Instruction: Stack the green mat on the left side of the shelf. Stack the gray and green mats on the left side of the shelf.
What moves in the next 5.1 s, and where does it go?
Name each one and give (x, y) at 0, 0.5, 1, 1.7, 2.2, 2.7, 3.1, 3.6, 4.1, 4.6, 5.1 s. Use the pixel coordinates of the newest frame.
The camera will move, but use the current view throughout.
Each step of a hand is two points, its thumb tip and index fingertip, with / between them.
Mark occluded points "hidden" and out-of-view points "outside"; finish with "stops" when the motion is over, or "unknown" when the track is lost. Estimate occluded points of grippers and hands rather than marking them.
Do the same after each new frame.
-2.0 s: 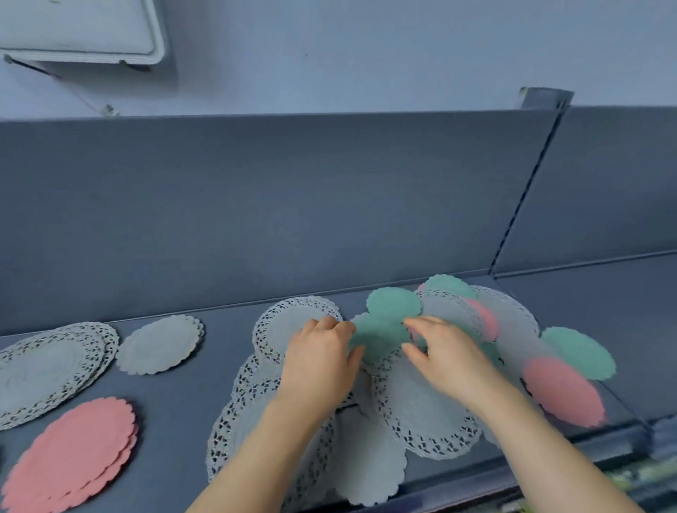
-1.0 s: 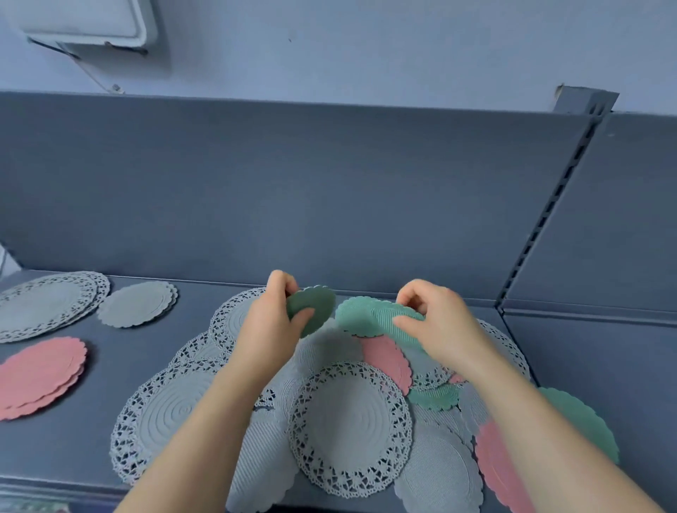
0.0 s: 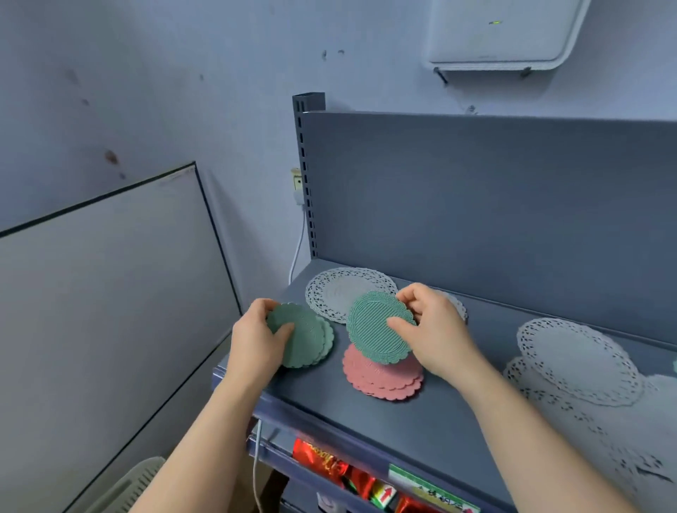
green scalloped mat: (294, 334) (280, 340) hidden hidden hidden hidden hidden hidden hidden hidden hidden
green scalloped mat: (381, 327) (313, 335) (293, 337) stops
gray scalloped mat: outside outside outside outside outside (664, 355) (468, 339) (273, 324) (345, 299) (431, 308) (429, 309)
green scalloped mat: outside outside outside outside outside outside (542, 325) (369, 316) (430, 306) (494, 298) (372, 308)
left hand: (289, 322)/(277, 306) (268, 315)/(270, 308) (338, 329)/(335, 313) outside/(660, 387) outside (642, 355)/(653, 347) (452, 334)/(447, 318) (261, 310)/(259, 301) (331, 291)/(337, 276) (419, 294)/(415, 280) (351, 300)/(340, 296)
right hand: (389, 319)/(392, 308) (318, 320)/(320, 298) (385, 323)/(386, 300) outside outside outside (570, 320)/(553, 308) (380, 310)/(371, 294) (442, 303)/(438, 284) (512, 294)/(504, 274) (385, 301)/(385, 283)

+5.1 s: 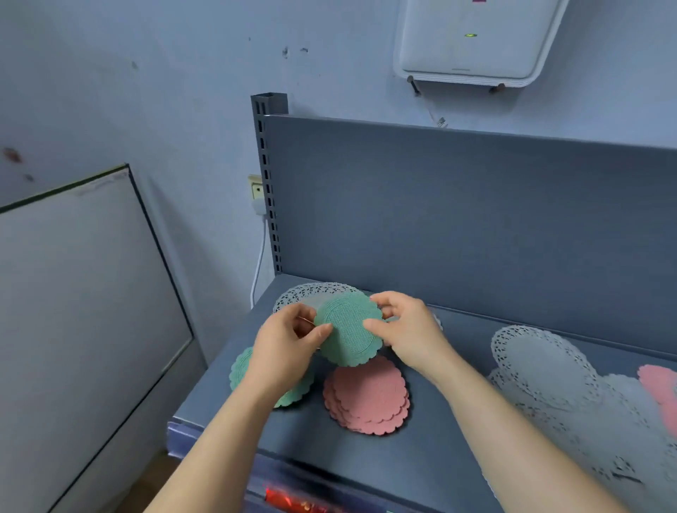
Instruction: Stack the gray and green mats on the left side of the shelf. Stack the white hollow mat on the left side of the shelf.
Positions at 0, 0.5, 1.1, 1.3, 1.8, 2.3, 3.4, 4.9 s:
green scalloped mat: (349, 329) (278, 368) (263, 363) stops
white lace-edged mat: outside outside outside outside outside (675, 430) (337, 304) hidden
white lace-edged mat: (543, 471) (543, 471) (543, 471) (543, 471) (543, 471) (543, 471) (479, 328) (321, 305)
left hand: (329, 325)/(317, 321) (252, 361)/(241, 345) (536, 421)/(524, 395) (668, 462)/(639, 424) outside (649, 409)/(635, 406) (314, 308)/(316, 296) (444, 334)/(431, 317)
right hand: (365, 323)/(364, 303) (294, 357)/(301, 332) (580, 415)/(575, 381) outside outside outside (513, 309)/(509, 287) (483, 338)/(485, 313)

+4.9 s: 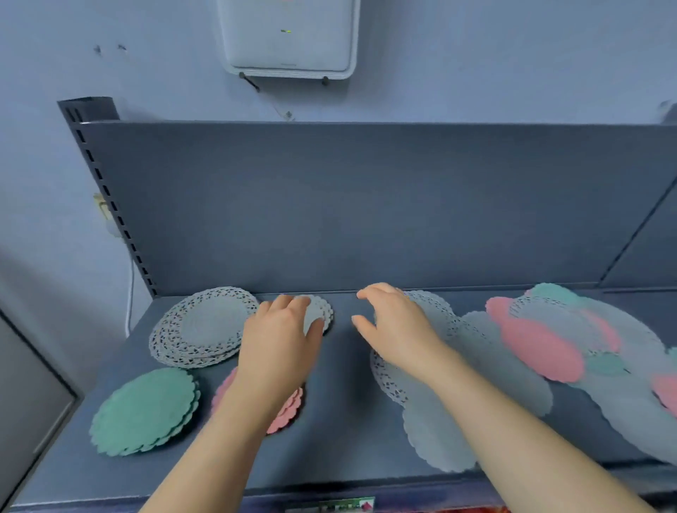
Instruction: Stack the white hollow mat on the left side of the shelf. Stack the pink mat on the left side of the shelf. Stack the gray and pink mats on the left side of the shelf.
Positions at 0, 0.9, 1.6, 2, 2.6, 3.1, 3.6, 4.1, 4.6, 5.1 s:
pink scalloped mat: (542, 347) (550, 353) (487, 337) (345, 365) (254, 393) hidden hidden hidden hidden hidden
pink scalloped mat: hidden hidden (538, 345) (468, 327) (302, 365) (266, 391) stops
gray lace-edged mat: (559, 323) (559, 323) (559, 323) (559, 323) (559, 323) (559, 323) (559, 323) (557, 330) (544, 306) (491, 317)
pink scalloped mat: (603, 331) (603, 331) (603, 331) (603, 331) (603, 331) (603, 331) (603, 331) (603, 331) (585, 328) (557, 310)
left hand: (318, 317)/(308, 304) (551, 357)/(510, 331) (471, 337)/(468, 333) (328, 360)/(312, 348) (234, 381)/(215, 374) (254, 405)/(247, 389) (504, 358)/(492, 345) (570, 337)/(514, 305) (556, 311)/(535, 305) (486, 325)/(483, 317)
right hand: (354, 311)/(356, 288) (592, 339)/(574, 319) (543, 344)/(524, 310) (466, 321)/(455, 303) (305, 358)/(299, 332) (284, 367)/(284, 333) (547, 359)/(538, 332) (635, 336)/(621, 315) (599, 335)/(591, 304) (565, 302)/(551, 293)

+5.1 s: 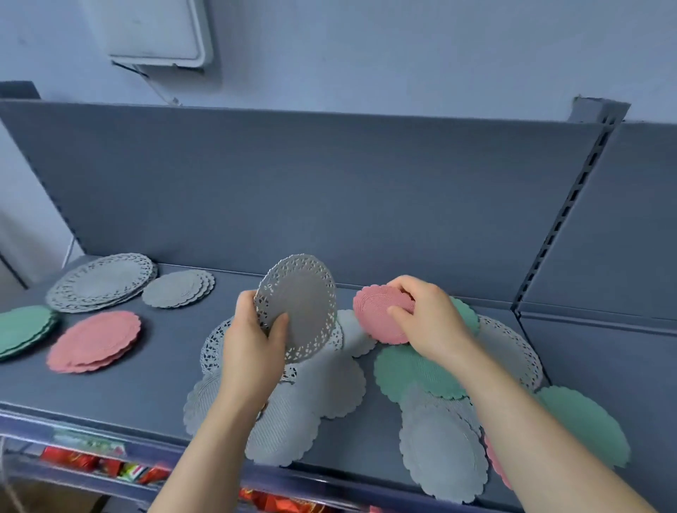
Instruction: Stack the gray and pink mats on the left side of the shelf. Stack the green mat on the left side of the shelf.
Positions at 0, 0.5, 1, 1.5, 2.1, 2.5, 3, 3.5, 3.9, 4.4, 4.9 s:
gray lace-edged mat: (296, 307) (86, 281) (115, 278) stops
pink scalloped mat: (384, 313) (192, 296) (118, 298) (108, 338) (98, 339) stops
green scalloped mat: (396, 373) (396, 373) (396, 373) (396, 373) (396, 373) (396, 373) (394, 377) (355, 324) (172, 321) outside outside
green scalloped mat: (439, 378) (439, 378) (439, 378) (439, 378) (439, 378) (439, 378) (434, 368) (408, 322) (271, 311) (102, 317) (28, 321)
left hand: (283, 312)/(275, 303) (56, 289)/(56, 277) (75, 277)/(79, 258) (73, 275)/(76, 263) (248, 331)/(251, 322) (404, 365)/(397, 343) (400, 375)/(387, 347) (353, 320)/(339, 320) (165, 315)/(147, 305) outside outside
right hand: (396, 307)/(383, 295) (207, 287)/(194, 278) (136, 290)/(115, 274) (108, 321)/(124, 297) (286, 335)/(301, 320) (448, 371)/(452, 350) (432, 368)/(421, 329) (406, 312)/(415, 310) (276, 302)/(276, 293) (116, 306)/(106, 296) (33, 304)/(41, 286)

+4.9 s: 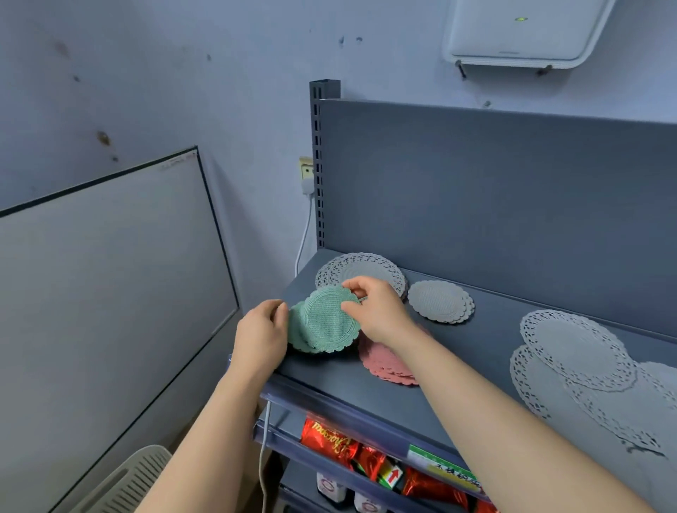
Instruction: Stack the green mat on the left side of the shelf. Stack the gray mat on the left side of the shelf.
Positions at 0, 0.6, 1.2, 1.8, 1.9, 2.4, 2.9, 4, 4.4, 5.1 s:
green scalloped mat: (331, 317) (311, 325) stops
gray scalloped mat: outside outside outside outside outside outside (583, 391) (424, 300) hidden hidden
gray scalloped mat: outside outside outside outside outside outside (651, 396) (451, 294) (461, 301) (461, 301)
left hand: (281, 306)/(287, 319) (382, 335)/(372, 316) outside outside outside outside (564, 381)/(562, 353) (416, 271)/(418, 262) (466, 292)/(464, 284) outside
right hand: (345, 303)/(342, 285) (420, 330)/(416, 306) outside outside outside outside outside (470, 288)/(464, 270) (490, 291)/(492, 275) outside

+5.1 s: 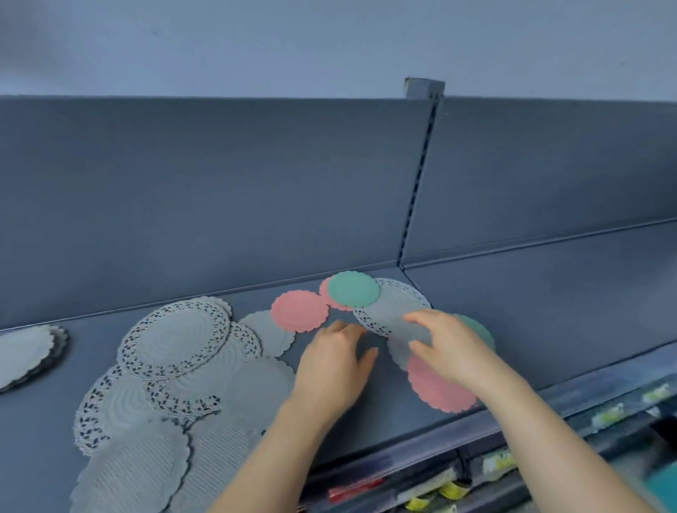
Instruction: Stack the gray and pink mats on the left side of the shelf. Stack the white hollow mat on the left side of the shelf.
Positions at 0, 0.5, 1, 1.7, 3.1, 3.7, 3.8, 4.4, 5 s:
gray scalloped mat: (402, 349) (420, 336) (370, 329) outside outside outside stops
pink scalloped mat: (439, 383) (456, 378) (435, 376) (29, 408) outside stops
white lace-edged mat: (173, 338) (173, 338) (173, 338) (173, 338) (173, 338) (171, 346) (170, 343) (70, 335) outside
white lace-edged mat: (206, 379) (206, 379) (206, 379) (206, 379) (206, 379) (206, 379) (206, 379) (199, 365) (6, 311)
left hand: (372, 344)/(364, 331) (412, 350)/(400, 339) (359, 334)/(350, 323) outside outside (152, 349)/(127, 334) (149, 352)/(122, 352) (54, 358)/(34, 356) outside
right hand: (411, 338)/(400, 311) (453, 377)/(437, 334) (420, 358)/(412, 345) (76, 375)/(72, 362) (52, 345)/(63, 322) (183, 350)/(201, 297) (188, 351)/(198, 296) (207, 365)/(199, 311) (57, 289)/(54, 273)

